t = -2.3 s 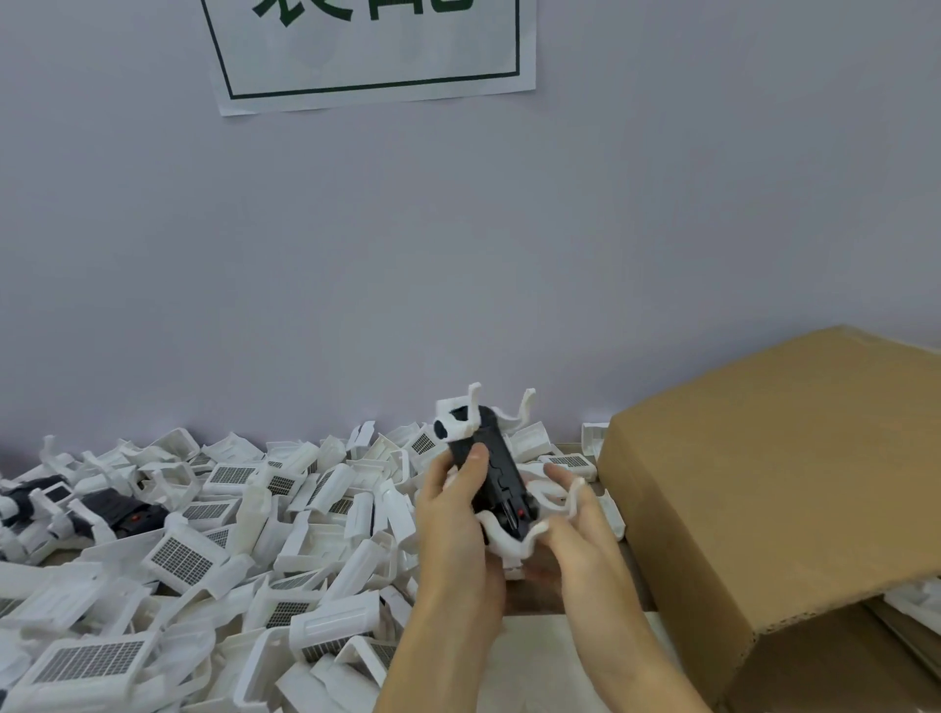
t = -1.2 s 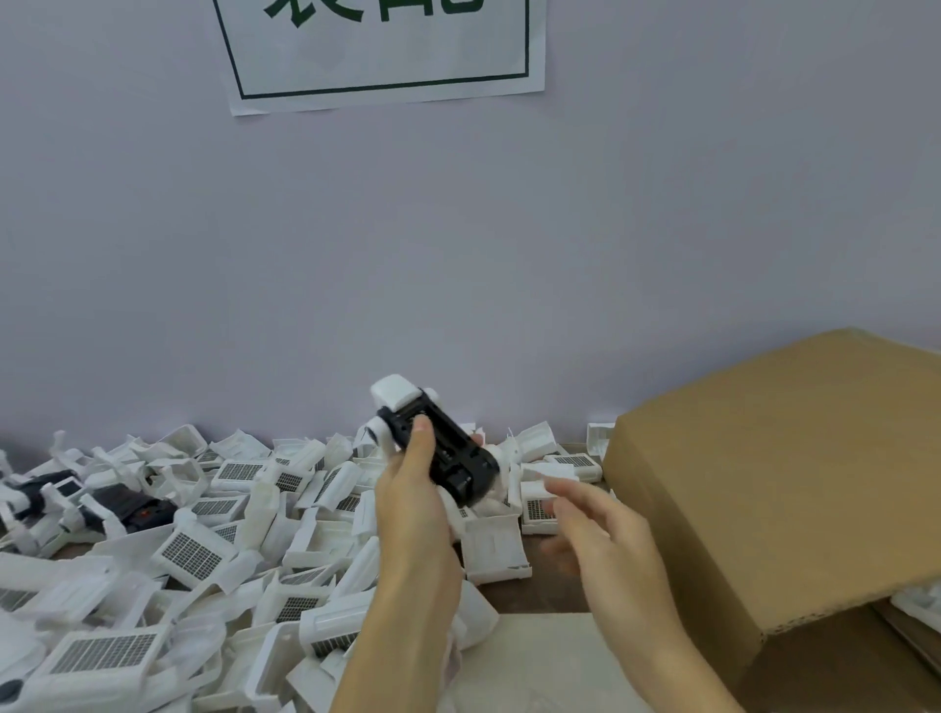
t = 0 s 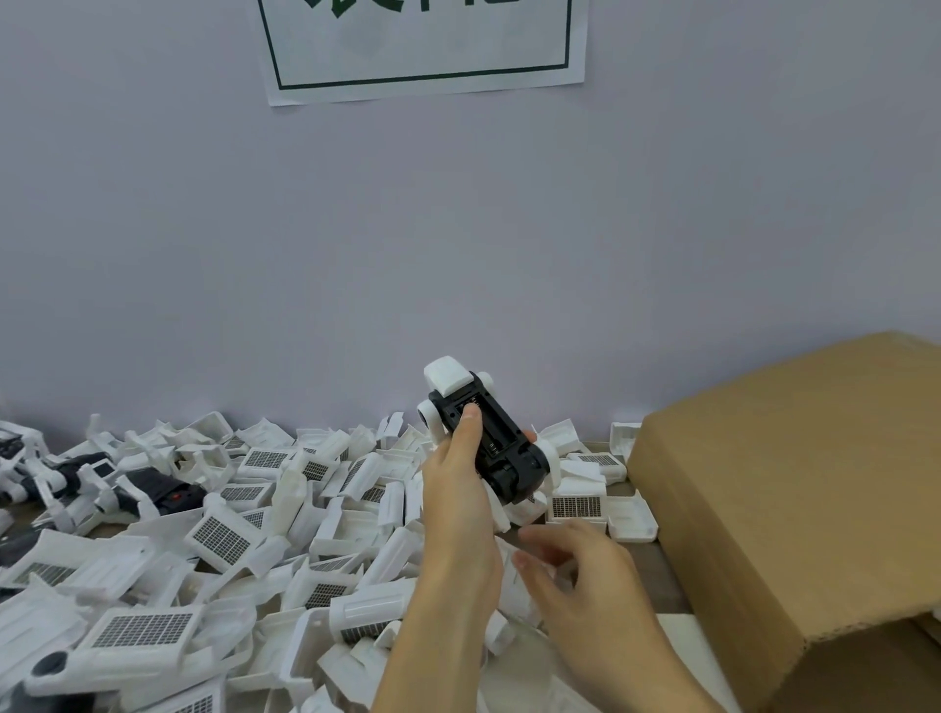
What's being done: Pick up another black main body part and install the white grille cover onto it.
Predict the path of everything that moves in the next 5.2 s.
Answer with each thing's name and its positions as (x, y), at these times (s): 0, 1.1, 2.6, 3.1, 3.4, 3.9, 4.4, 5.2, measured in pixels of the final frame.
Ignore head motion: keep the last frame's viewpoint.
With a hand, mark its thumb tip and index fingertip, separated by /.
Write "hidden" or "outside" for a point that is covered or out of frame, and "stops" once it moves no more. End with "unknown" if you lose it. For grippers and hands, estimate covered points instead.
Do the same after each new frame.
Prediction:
black toy robot dog body with white legs: (488, 438) (567, 504) (578, 476) (549, 485) (587, 500) (598, 497) (576, 498) (609, 500)
white grille cover: (518, 559) (613, 493) (596, 483) (552, 472) (589, 487) (599, 488) (576, 487) (611, 492)
left hand: (476, 406)/(508, 414) (574, 459)/(585, 482) (604, 456)/(612, 465) (538, 429)/(569, 450) (574, 436)/(618, 470) (594, 458)/(614, 492) (564, 429)/(585, 496) (610, 465)/(627, 500)
right hand: (512, 552)/(506, 529) (628, 470)/(618, 435) (580, 474)/(606, 444) (565, 480)/(566, 455) (599, 460)/(554, 463) (616, 460)/(571, 463) (590, 471)/(556, 460) (629, 450)/(576, 465)

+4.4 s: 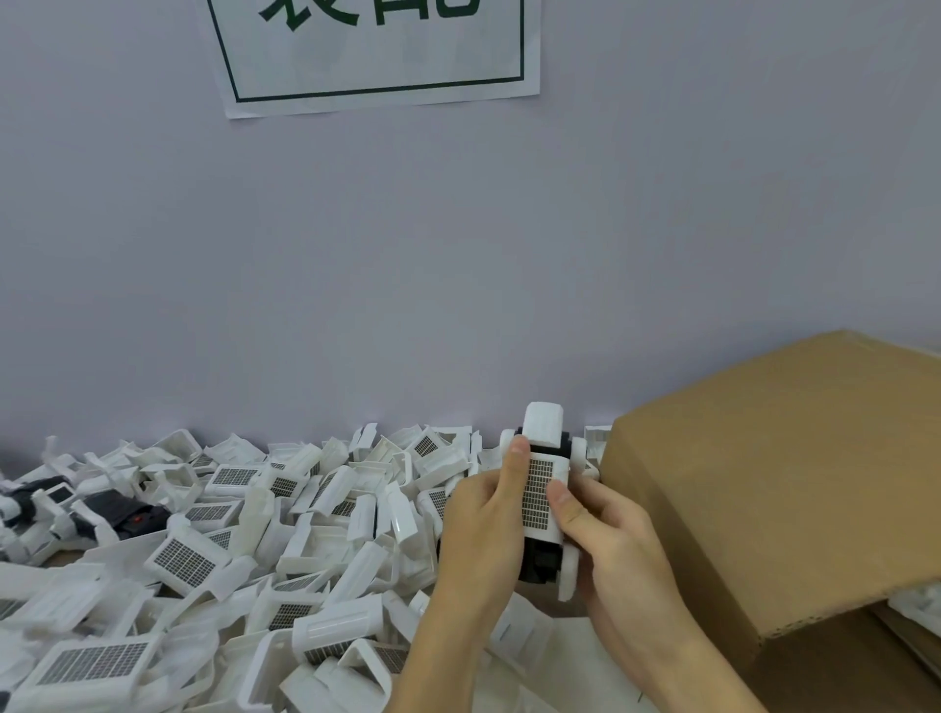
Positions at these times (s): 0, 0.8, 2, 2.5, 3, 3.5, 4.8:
black toy robot dog body with white legs: (541, 504) (573, 506) (559, 487) (564, 484) (561, 495) (530, 476) (545, 496)
white grille cover: (540, 494) (575, 497) (561, 470) (562, 469) (561, 484) (536, 464) hidden
left hand: (527, 437)/(553, 502) (575, 470)/(592, 505) (560, 477)/(575, 464) (548, 475)/(574, 458) (545, 447)/(565, 482) (539, 444)/(517, 474) (469, 431)/(494, 425)
right hand: (553, 478)/(520, 468) (590, 455)/(541, 471) (579, 471)/(540, 461) (580, 473)/(542, 468) (576, 462)/(533, 489) (558, 475)/(553, 464) (577, 480)/(538, 518)

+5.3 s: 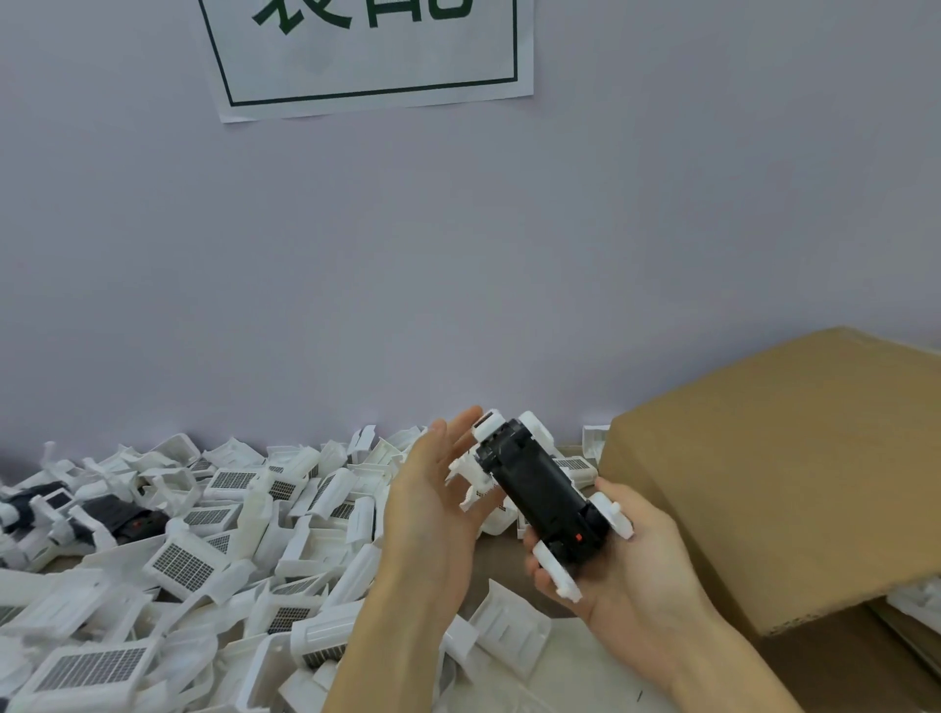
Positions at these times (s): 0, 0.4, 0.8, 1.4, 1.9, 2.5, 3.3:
black toy robot dog body with white legs: (541, 492) (519, 490) (512, 493) (528, 488) (547, 492) (544, 513) outside
white grille cover: hidden (528, 484) (508, 493) (528, 478) (544, 478) (553, 493) hidden
left hand: (444, 422)/(484, 412) (458, 417)/(487, 432) (457, 441)/(475, 442) (469, 426)/(495, 473) (487, 442)/(514, 457) (498, 424)/(498, 429) (466, 448)/(496, 444)
right hand: (575, 492)/(546, 514) (520, 536)/(533, 474) (528, 529)/(520, 466) (524, 520)/(537, 470) (547, 509)/(547, 457) (548, 546)/(547, 536) outside/(934, 290)

